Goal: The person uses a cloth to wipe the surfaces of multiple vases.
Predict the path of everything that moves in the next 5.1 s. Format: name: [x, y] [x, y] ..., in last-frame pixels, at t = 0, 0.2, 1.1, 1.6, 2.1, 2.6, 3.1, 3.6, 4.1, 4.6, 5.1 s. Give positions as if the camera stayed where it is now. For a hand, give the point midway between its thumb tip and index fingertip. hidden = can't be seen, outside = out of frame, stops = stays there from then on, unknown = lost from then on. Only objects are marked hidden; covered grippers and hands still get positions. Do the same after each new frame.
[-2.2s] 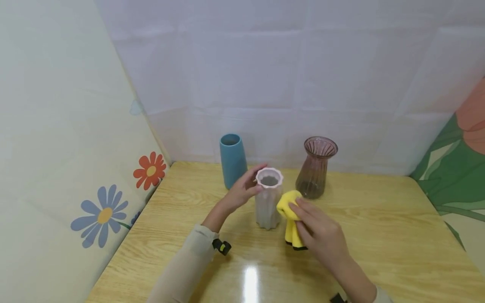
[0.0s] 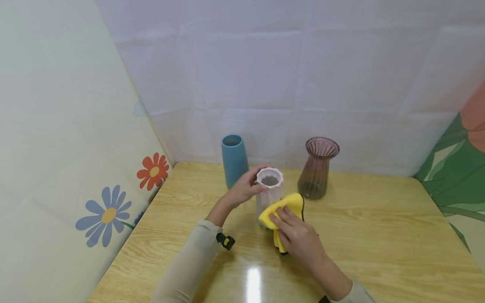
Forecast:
yellow cloth: [282, 214] [283, 215] [285, 224] [288, 197] [282, 198] [283, 202] [284, 207] [284, 212] [285, 219] [294, 201] [284, 196]
right hand: [267, 222] [266, 224] [276, 222] [280, 199] [270, 204] [270, 210] [269, 217] [269, 222] [268, 229] [287, 206] [273, 203]

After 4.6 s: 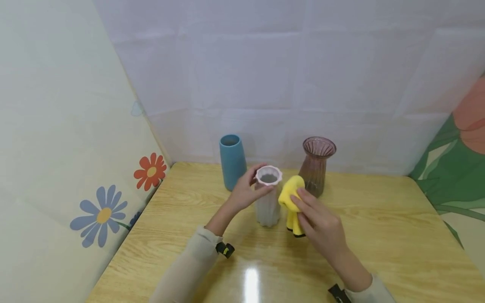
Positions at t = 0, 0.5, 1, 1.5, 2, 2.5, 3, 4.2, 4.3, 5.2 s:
yellow cloth: [292, 199] [282, 195] [282, 200] [281, 207] [282, 212] [283, 217] [289, 209] [281, 202] [281, 203] [280, 213]
right hand: [285, 205] [271, 202] [268, 210] [267, 217] [266, 222] [265, 226] [282, 211] [266, 208] [266, 210] [263, 220]

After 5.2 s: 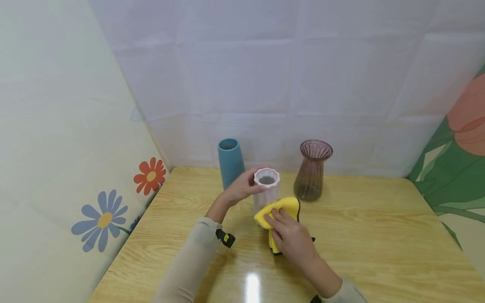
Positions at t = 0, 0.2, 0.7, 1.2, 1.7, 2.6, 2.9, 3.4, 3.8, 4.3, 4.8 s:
yellow cloth: [278, 215] [279, 218] [277, 218] [277, 198] [275, 199] [277, 211] [277, 216] [282, 201] [278, 194] [276, 195] [274, 196]
right hand: [261, 222] [261, 225] [269, 216] [268, 204] [261, 207] [259, 219] [260, 222] [273, 203] [270, 197] [265, 198] [262, 203]

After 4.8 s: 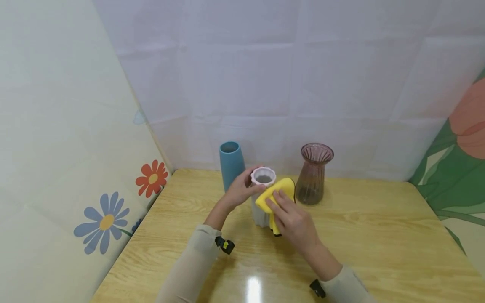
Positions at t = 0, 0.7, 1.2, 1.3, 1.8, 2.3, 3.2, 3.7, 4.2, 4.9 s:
yellow cloth: [275, 199] [276, 205] [277, 208] [277, 209] [278, 217] [285, 201] [279, 196] [277, 199] [277, 205] [278, 212]
right hand: [263, 205] [262, 213] [261, 218] [262, 218] [267, 221] [278, 204] [269, 201] [264, 207] [263, 214] [262, 221]

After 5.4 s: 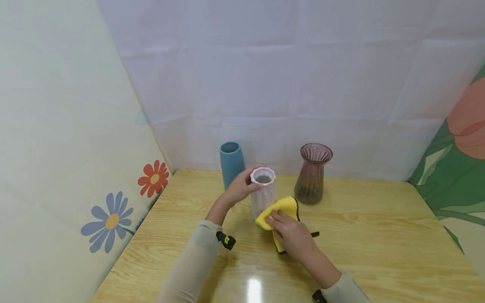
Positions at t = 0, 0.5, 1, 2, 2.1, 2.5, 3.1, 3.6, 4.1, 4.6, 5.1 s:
yellow cloth: [278, 215] [283, 212] [277, 197] [275, 204] [275, 206] [275, 211] [276, 215] [279, 212] [278, 197] [275, 197] [275, 201]
right hand: [261, 224] [274, 210] [268, 201] [260, 212] [260, 213] [260, 218] [260, 223] [271, 213] [271, 199] [265, 202] [262, 208]

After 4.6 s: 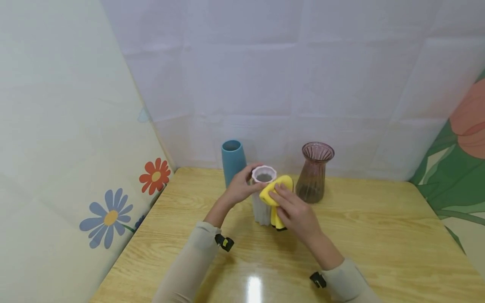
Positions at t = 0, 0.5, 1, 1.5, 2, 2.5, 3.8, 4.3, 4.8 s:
yellow cloth: [277, 195] [276, 200] [277, 206] [278, 211] [278, 221] [283, 197] [275, 199] [275, 206] [277, 214]
right hand: [266, 200] [264, 206] [264, 213] [263, 219] [266, 223] [276, 200] [260, 206] [258, 213] [258, 219]

